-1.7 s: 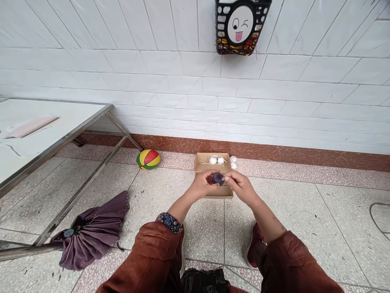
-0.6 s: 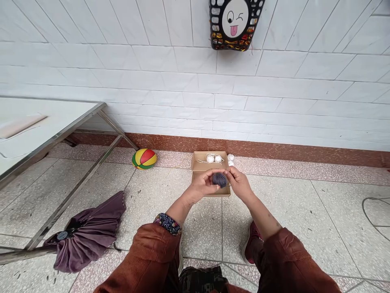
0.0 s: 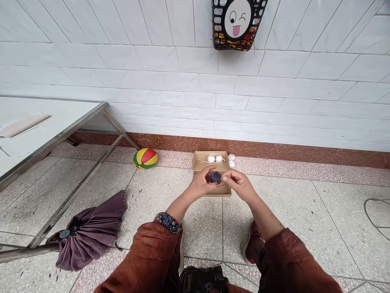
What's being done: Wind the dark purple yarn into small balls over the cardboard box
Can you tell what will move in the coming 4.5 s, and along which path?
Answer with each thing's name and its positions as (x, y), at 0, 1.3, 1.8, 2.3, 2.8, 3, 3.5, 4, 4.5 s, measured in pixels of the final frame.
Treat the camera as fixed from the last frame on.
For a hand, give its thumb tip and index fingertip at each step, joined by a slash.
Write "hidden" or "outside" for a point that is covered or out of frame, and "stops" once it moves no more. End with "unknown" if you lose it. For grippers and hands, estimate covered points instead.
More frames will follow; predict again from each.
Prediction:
dark purple yarn ball: (216, 177) (224, 184) (223, 181) (209, 172) (225, 189) (216, 177) (203, 168) (220, 177) (211, 175)
left hand: (218, 185)/(218, 168) (224, 184)/(228, 174) (222, 183)/(226, 172) (213, 177)/(213, 168) (222, 195)/(227, 170) (214, 181)/(219, 170) (205, 170)/(204, 164) (217, 181)/(222, 172) (214, 182)/(213, 168)
right hand: (223, 177)/(223, 180) (226, 174)/(224, 176) (225, 173)/(225, 177) (219, 183)/(216, 186) (226, 173)/(225, 174) (224, 174)/(223, 178) (215, 189)/(214, 193) (224, 175)/(222, 179) (220, 184)/(219, 189)

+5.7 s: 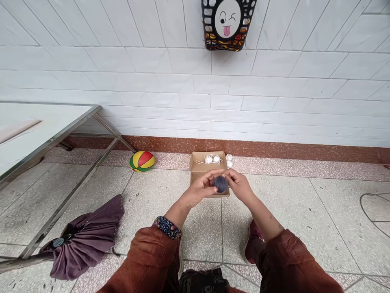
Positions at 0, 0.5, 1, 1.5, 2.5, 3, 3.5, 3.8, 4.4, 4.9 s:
dark purple yarn ball: (221, 184) (209, 178) (215, 181) (207, 177) (208, 176) (206, 172) (201, 167) (202, 167) (220, 181) (209, 177)
left hand: (219, 190)/(223, 172) (212, 186)/(212, 173) (215, 187)/(219, 174) (210, 181)/(211, 172) (211, 177)/(212, 170) (203, 168)/(206, 170) (198, 167)/(199, 164) (206, 170)/(200, 165) (219, 187)/(222, 172) (214, 182)/(210, 173)
right hand: (223, 175)/(224, 180) (217, 187)/(219, 191) (222, 176)/(221, 181) (219, 185)/(218, 190) (217, 190)/(217, 192) (219, 187)/(216, 189) (218, 188)/(214, 190) (214, 192)/(210, 194) (222, 177)/(218, 180) (214, 190)/(212, 194)

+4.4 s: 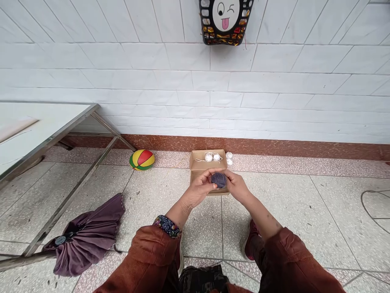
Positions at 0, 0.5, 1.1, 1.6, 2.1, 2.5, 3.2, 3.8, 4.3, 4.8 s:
dark purple yarn ball: (219, 180) (208, 175) (210, 173) (215, 182) (207, 171) (215, 182) (206, 172) (214, 177) stops
left hand: (218, 185)/(221, 171) (214, 181)/(209, 171) (214, 179)/(210, 169) (217, 191)/(217, 176) (210, 177)/(206, 165) (215, 191)/(216, 168) (209, 177)/(203, 164) (215, 183)/(214, 170) (213, 186)/(211, 173) (212, 182)/(215, 168)
right hand: (222, 176)/(217, 179) (213, 189)/(212, 193) (216, 183)/(213, 185) (225, 173)/(222, 177) (213, 186)/(213, 192) (225, 174)/(223, 177) (210, 190)/(209, 193) (219, 178)/(215, 180) (221, 177)/(219, 180) (218, 178)/(215, 180)

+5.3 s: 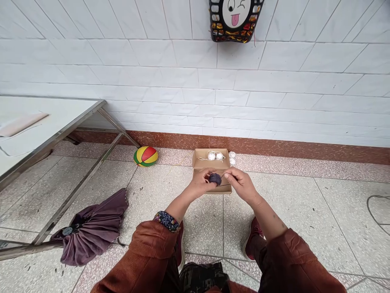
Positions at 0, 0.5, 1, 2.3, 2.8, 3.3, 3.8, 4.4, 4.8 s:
dark purple yarn ball: (214, 179) (214, 172) (218, 183) (211, 172) (222, 180) (213, 174) (216, 173) (222, 183) (208, 169)
left hand: (217, 186)/(217, 172) (213, 175)/(214, 169) (220, 190)/(224, 179) (215, 176)/(212, 168) (222, 185)/(224, 169) (218, 179)/(213, 171) (216, 178)/(214, 166) (222, 190)/(222, 170) (212, 173)/(209, 165)
right hand: (226, 175)/(224, 179) (218, 181)/(216, 184) (223, 177)/(223, 181) (220, 182)/(219, 186) (226, 173)/(224, 178) (221, 182)/(221, 186) (221, 176)/(220, 179) (225, 171)/(226, 176) (215, 184)/(215, 188)

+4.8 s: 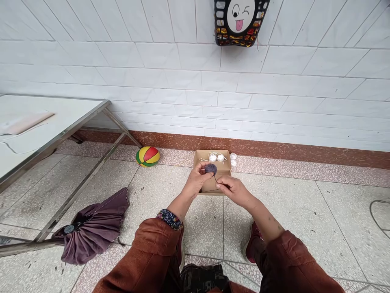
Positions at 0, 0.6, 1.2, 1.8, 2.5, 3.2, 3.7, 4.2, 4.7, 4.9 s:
dark purple yarn ball: (210, 169) (218, 173) (224, 183) (217, 177) (213, 171) (218, 173) (219, 180) (212, 171) (224, 184) (216, 173)
left hand: (214, 173)/(212, 165) (219, 179)/(218, 168) (224, 190)/(226, 167) (222, 185)/(219, 171) (214, 173)/(213, 167) (218, 178)/(219, 167) (221, 187)/(222, 175) (214, 174)/(214, 166) (223, 191)/(227, 171) (216, 178)/(217, 167)
right hand: (218, 185)/(217, 189) (223, 177)/(222, 181) (228, 172)/(227, 176) (223, 179)/(221, 183) (219, 183)/(217, 186) (222, 179)/(220, 182) (227, 174)/(226, 177) (219, 182)/(217, 187) (228, 172)/(226, 176) (222, 178)/(220, 182)

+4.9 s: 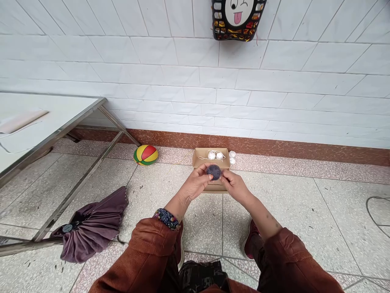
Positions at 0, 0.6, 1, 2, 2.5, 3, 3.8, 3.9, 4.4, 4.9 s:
dark purple yarn ball: (214, 172) (222, 183) (211, 171) (218, 179) (215, 171) (217, 171) (219, 178) (222, 182) (220, 166) (223, 174)
left hand: (214, 177)/(215, 166) (220, 189)/(224, 169) (215, 174)/(213, 166) (221, 185)/(222, 168) (217, 177)/(217, 166) (217, 176)/(220, 163) (221, 182)/(220, 169) (223, 183)/(222, 167) (217, 167)/(221, 162) (227, 180)/(223, 171)
right hand: (220, 177)/(218, 181) (226, 170)/(226, 174) (217, 181)/(215, 184) (226, 173)/(224, 176) (222, 177)/(222, 180) (221, 174)/(226, 180) (228, 174)/(225, 174) (228, 172)/(227, 173) (226, 174)/(224, 175) (233, 174)/(233, 178)

